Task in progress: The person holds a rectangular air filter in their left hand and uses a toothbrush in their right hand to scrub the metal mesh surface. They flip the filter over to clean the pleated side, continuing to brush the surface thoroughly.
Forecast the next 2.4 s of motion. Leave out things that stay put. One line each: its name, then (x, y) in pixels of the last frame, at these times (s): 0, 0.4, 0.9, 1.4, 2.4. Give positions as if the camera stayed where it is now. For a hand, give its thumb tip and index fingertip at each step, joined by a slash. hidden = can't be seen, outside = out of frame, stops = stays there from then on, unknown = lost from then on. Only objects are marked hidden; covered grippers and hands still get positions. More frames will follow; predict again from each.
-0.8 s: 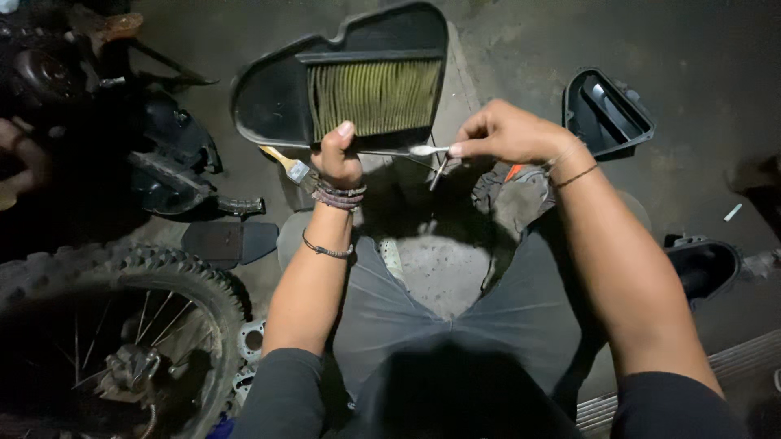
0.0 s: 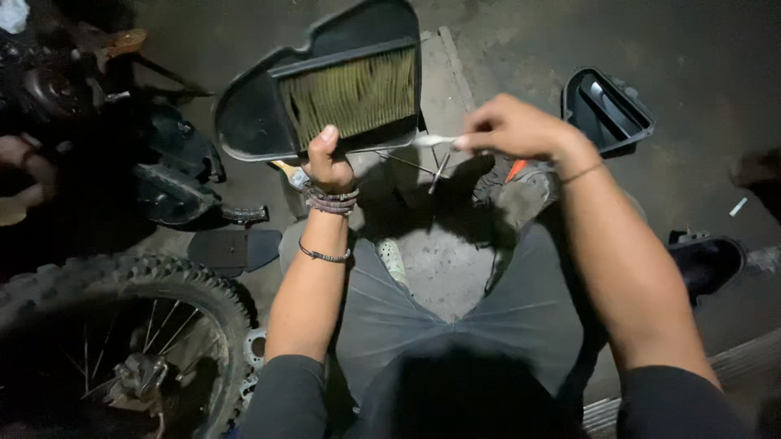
black air filter with yellow pleats: (330, 88) (369, 82) (458, 104) (395, 77) (339, 59)
white toothbrush: (447, 141) (466, 71) (550, 35) (513, 36) (430, 101)
left hand: (332, 139)/(326, 134) (366, 152)/(374, 127) (385, 146)/(395, 124) (411, 109)/(401, 91) (367, 80)/(363, 110)
right hand: (461, 146)/(466, 152) (465, 93)/(465, 113) (533, 52)/(550, 75) (515, 58)/(497, 72) (473, 143)/(432, 95)

